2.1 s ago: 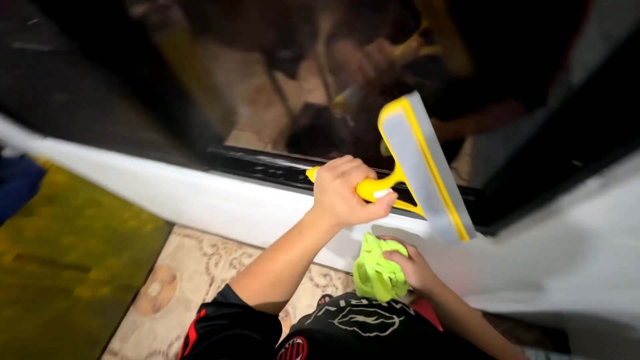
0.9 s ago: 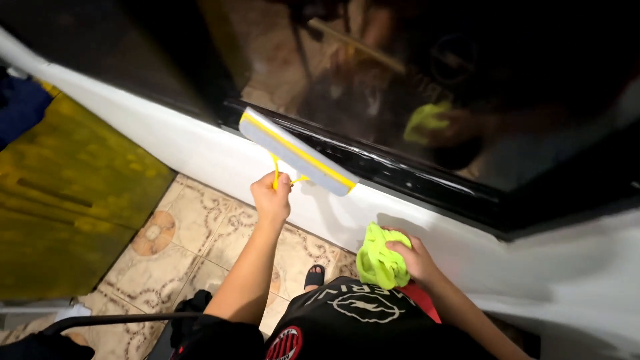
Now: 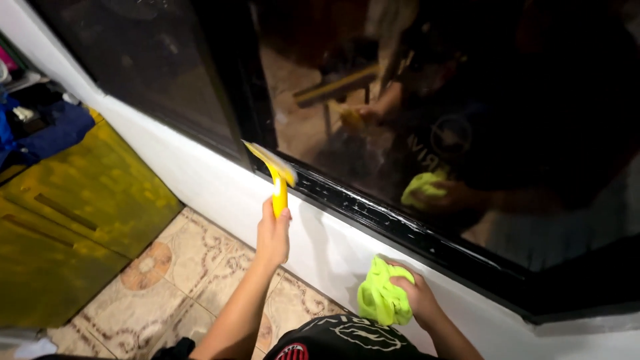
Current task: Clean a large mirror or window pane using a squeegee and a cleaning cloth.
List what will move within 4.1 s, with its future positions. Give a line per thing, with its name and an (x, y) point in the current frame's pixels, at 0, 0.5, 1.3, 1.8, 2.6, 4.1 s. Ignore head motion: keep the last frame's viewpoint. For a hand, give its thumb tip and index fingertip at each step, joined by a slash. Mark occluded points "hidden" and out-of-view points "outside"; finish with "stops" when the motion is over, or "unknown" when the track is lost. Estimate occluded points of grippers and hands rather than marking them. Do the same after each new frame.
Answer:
yellow squeegee: (276, 175) (311, 161) (315, 169) (402, 153) (295, 83) hidden
lime green cleaning cloth: (385, 292) (390, 303) (387, 296) (368, 302) (382, 302) (382, 317)
left hand: (287, 210)/(281, 196) (306, 203)/(302, 184) (307, 197)/(299, 177) (362, 201)/(355, 168) (294, 141)/(281, 113) unknown
right hand: (394, 278)/(383, 266) (401, 288)/(392, 276) (397, 283)/(388, 269) (370, 289)/(361, 279) (379, 288)/(373, 283) (375, 302)/(371, 299)

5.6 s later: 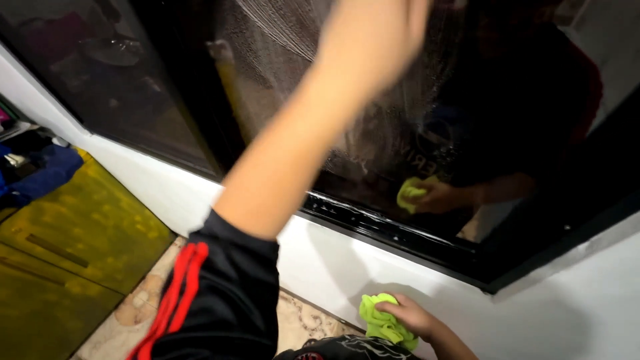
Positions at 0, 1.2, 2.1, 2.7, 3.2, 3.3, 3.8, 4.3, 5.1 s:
yellow squeegee: hidden (328, 51) (286, 164) (275, 129) (321, 101) (285, 105) (379, 129) (385, 224) (379, 79)
lime green cleaning cloth: (386, 320) (413, 352) outside (384, 358) (381, 347) (384, 345) (406, 336) (416, 333) (409, 313)
left hand: outside (327, 76)/(312, 43) (282, 203)/(273, 183) (275, 169)/(265, 146) (316, 153)/(293, 123) (291, 136)/(267, 107) (363, 187)/(348, 152) (370, 267)/(363, 238) (368, 153)/(352, 114)
right hand: (378, 305)/(371, 303) (410, 334)/(399, 334) (390, 354)/(384, 351) outside/(374, 357) (369, 357)/(373, 351) (373, 354)/(376, 348) (394, 337)/(399, 335) (404, 329)/(404, 329) (407, 291)/(395, 291)

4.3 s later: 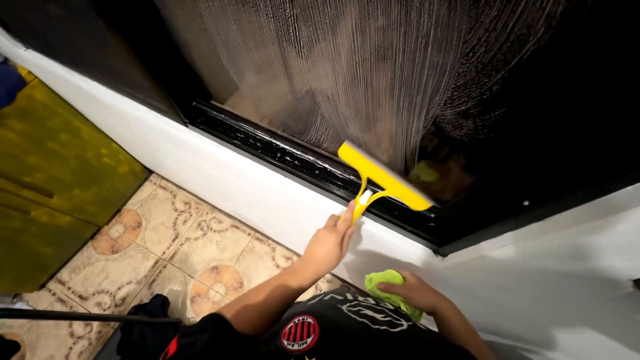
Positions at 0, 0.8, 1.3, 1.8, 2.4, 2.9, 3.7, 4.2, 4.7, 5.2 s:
yellow squeegee: (375, 187) (400, 11) (406, 136) (368, 53) outside (250, 132) (256, 153) outside (242, 39) (282, 153)
lime green cleaning cloth: (389, 290) (386, 272) (386, 269) (369, 266) (362, 268) (359, 280) stops
left hand: (354, 228)/(350, 199) (370, 109)/(359, 55) (369, 179)/(365, 139) unknown
right hand: (379, 286)/(378, 285) (387, 252)/(375, 251) (390, 257)/(380, 250) (372, 254)/(367, 248) (362, 255)/(356, 253) (357, 267)/(353, 273) (353, 268)/(349, 278) (350, 267)/(345, 272) (359, 267)/(352, 273) (352, 263)/(349, 265)

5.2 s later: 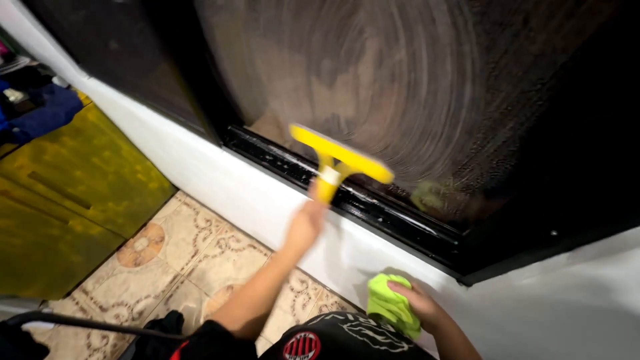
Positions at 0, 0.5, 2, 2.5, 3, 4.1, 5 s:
yellow squeegee: (335, 165) (443, 180) (342, 19) outside hidden outside (435, 170)
lime green cleaning cloth: (392, 303) (405, 289) (399, 288) (394, 288) (414, 295) (392, 292) (420, 304)
left hand: (326, 202)/(318, 177) (403, 217)/(404, 187) (323, 91)/(309, 48) (428, 39)/outside outside outside (411, 229)/(416, 200)
right hand: (389, 281)/(384, 284) (402, 272)/(392, 269) (409, 266)/(389, 269) (403, 267)/(384, 268) (430, 274)/(408, 275) (398, 266)/(380, 270) (431, 282)/(408, 281)

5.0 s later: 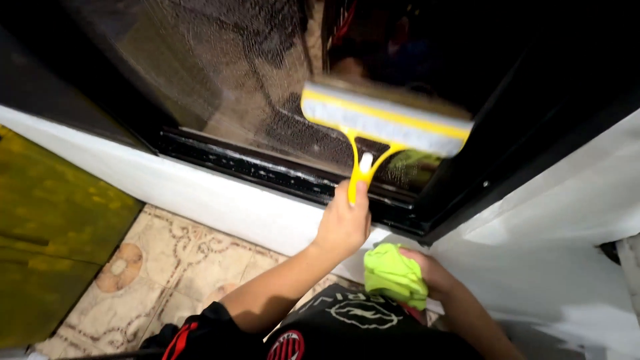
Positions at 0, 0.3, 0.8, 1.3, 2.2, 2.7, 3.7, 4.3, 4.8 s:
yellow squeegee: (373, 143) (364, 193) (359, 219) (334, 256) outside (292, 109) (310, 198) (310, 250) (159, 180)
lime green cleaning cloth: (394, 274) (399, 277) (405, 283) (351, 210) (408, 266) (388, 253) (386, 257) (316, 207) (388, 259)
left hand: (364, 208)/(359, 179) (351, 243)/(353, 219) (336, 270)/(333, 237) (303, 284)/(303, 262) (270, 111)/(224, 59) unknown
right hand: (400, 250)/(379, 255) (409, 253)/(387, 256) (414, 261)/(396, 262) (371, 201)/(348, 196) (440, 241)/(404, 243) (410, 224)/(383, 230) (405, 226)/(378, 236) (329, 191)/(310, 194) (397, 236)/(379, 238)

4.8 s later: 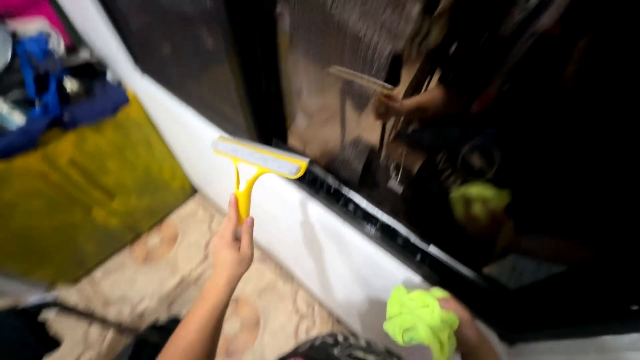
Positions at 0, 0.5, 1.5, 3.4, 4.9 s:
yellow squeegee: (252, 170) (282, 178) (331, 190) hidden (349, 271)
lime green cleaning cloth: (421, 320) (402, 302) (399, 309) (417, 306) (361, 235)
left hand: (255, 219)/(242, 196) outside (314, 223)/(314, 200) outside (315, 306)/(323, 279)
right hand: (438, 300)/(417, 295) (429, 281)/(409, 275) (417, 288)/(401, 289) (434, 293)/(421, 289) (381, 225)/(363, 224)

